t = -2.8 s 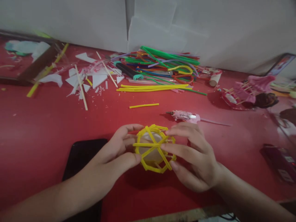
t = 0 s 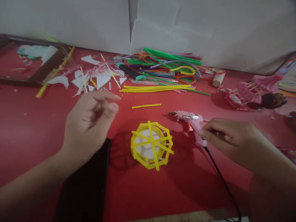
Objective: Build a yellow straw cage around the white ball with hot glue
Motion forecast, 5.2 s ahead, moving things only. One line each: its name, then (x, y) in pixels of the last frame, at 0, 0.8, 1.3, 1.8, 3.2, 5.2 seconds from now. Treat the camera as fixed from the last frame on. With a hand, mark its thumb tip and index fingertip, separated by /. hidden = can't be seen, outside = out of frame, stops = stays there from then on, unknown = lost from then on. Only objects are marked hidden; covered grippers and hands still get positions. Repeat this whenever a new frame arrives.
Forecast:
yellow straw cage with white center: (151, 146) (151, 146) (145, 133) (146, 134) (146, 133) (146, 137)
pink hot glue gun: (192, 120) (215, 112) (224, 137) hidden (203, 155) (198, 120)
left hand: (117, 104)/(118, 101) (146, 155)/(165, 117) (146, 136)/(157, 139) (149, 134)/(152, 141) stops
right hand: (198, 135)/(204, 140) (204, 128)/(208, 136) (196, 145)/(198, 151) unknown

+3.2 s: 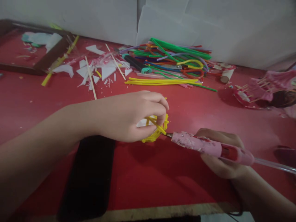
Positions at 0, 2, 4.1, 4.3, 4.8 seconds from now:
yellow straw cage with white center: (152, 124) (151, 128) (162, 139) stops
pink hot glue gun: (210, 148) (204, 114) (190, 113) stops
right hand: (200, 147)/(198, 148) (198, 126)/(207, 133) (189, 158)/(181, 150) (195, 159)/(179, 150) (194, 160)/(179, 151)

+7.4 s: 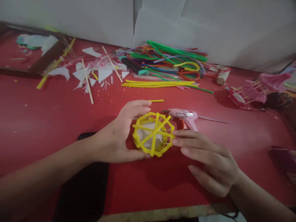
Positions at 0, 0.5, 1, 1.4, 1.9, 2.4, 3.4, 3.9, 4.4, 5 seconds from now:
yellow straw cage with white center: (154, 134) (156, 130) (156, 132) (157, 131) (158, 131) (159, 132) (153, 131) (150, 129) stops
pink hot glue gun: (185, 116) (185, 116) (185, 116) (185, 116) (185, 116) (194, 113) (232, 137) (209, 144) stops
left hand: (148, 153)/(154, 112) (137, 135)/(151, 110) (152, 153)/(164, 133) (148, 148)/(162, 134) (153, 147)/(164, 139) (168, 128)/(166, 132) (161, 125)/(159, 132) (156, 123)/(159, 128) (155, 124)/(156, 129) (155, 123)/(156, 130)
right hand: (194, 164)/(181, 153) (189, 144)/(184, 132) (187, 154)/(180, 142) (188, 154)/(180, 141) (192, 126)/(196, 127) (193, 119)/(196, 128) (215, 143)/(211, 140) (201, 148)/(194, 143) (202, 148)/(195, 144) (202, 149)/(195, 146)

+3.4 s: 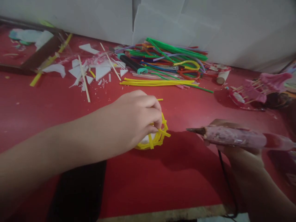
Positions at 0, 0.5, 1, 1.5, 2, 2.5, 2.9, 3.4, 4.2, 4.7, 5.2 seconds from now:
yellow straw cage with white center: (152, 131) (149, 129) (149, 130) (149, 130) (149, 130) (149, 130) (149, 130) (149, 131) (144, 124) (146, 130) (149, 133)
pink hot glue gun: (234, 138) (210, 145) (207, 144) (207, 144) (207, 144) (208, 144) (204, 145) (210, 137) (206, 111) (197, 112) (195, 112)
left hand: (160, 124)/(158, 132) (154, 122)/(157, 128) (154, 123)/(155, 129) (153, 123)/(155, 130) (153, 123)/(156, 130) (154, 124)/(155, 131) (153, 123)/(154, 130) (156, 125)/(156, 132) (151, 133)/(159, 102) (150, 153)/(144, 111) (160, 166)/(156, 130)
right hand: (215, 144)/(211, 141) (201, 149)/(194, 143) (201, 149)/(194, 145) (202, 149)/(195, 147) (201, 148)/(196, 148) (201, 148)/(197, 148) (200, 149)/(195, 146) (205, 144)/(203, 144) (195, 121)/(203, 127) (190, 118)/(204, 133) (186, 131)/(185, 128)

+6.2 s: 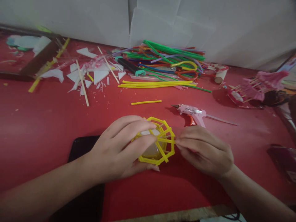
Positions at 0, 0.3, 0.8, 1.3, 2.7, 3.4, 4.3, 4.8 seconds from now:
yellow straw cage with white center: (154, 141) (154, 141) (154, 141) (154, 140) (146, 141) (152, 142) stops
left hand: (162, 171)/(157, 142) (161, 169)/(160, 139) (160, 170)/(156, 140) (160, 174)/(152, 138) (156, 188)/(151, 139) (154, 182)/(152, 137) (154, 184)/(151, 137) (152, 185)/(151, 136)
right hand: (180, 143)/(174, 146) (182, 144)/(174, 145) (184, 144)/(173, 146) (187, 155)/(173, 146) (154, 160)/(152, 175) (179, 141)/(169, 146) (166, 137)/(172, 145) (166, 115)/(166, 123)

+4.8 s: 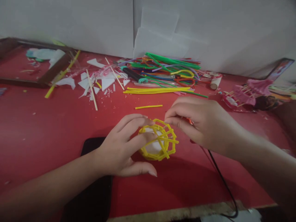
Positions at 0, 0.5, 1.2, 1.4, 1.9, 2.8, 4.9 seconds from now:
left hand: (157, 178)/(155, 136) (157, 178)/(153, 136) (153, 158)/(154, 137) (152, 156)/(154, 137) (154, 155)/(153, 140) (151, 152)/(155, 137) (154, 165)/(153, 118)
right hand: (168, 117)/(167, 124) (161, 127)/(162, 130) (164, 158)/(164, 162) (161, 156)/(157, 160) (159, 146)/(159, 155) (156, 153)/(160, 157) (193, 114)/(203, 123)

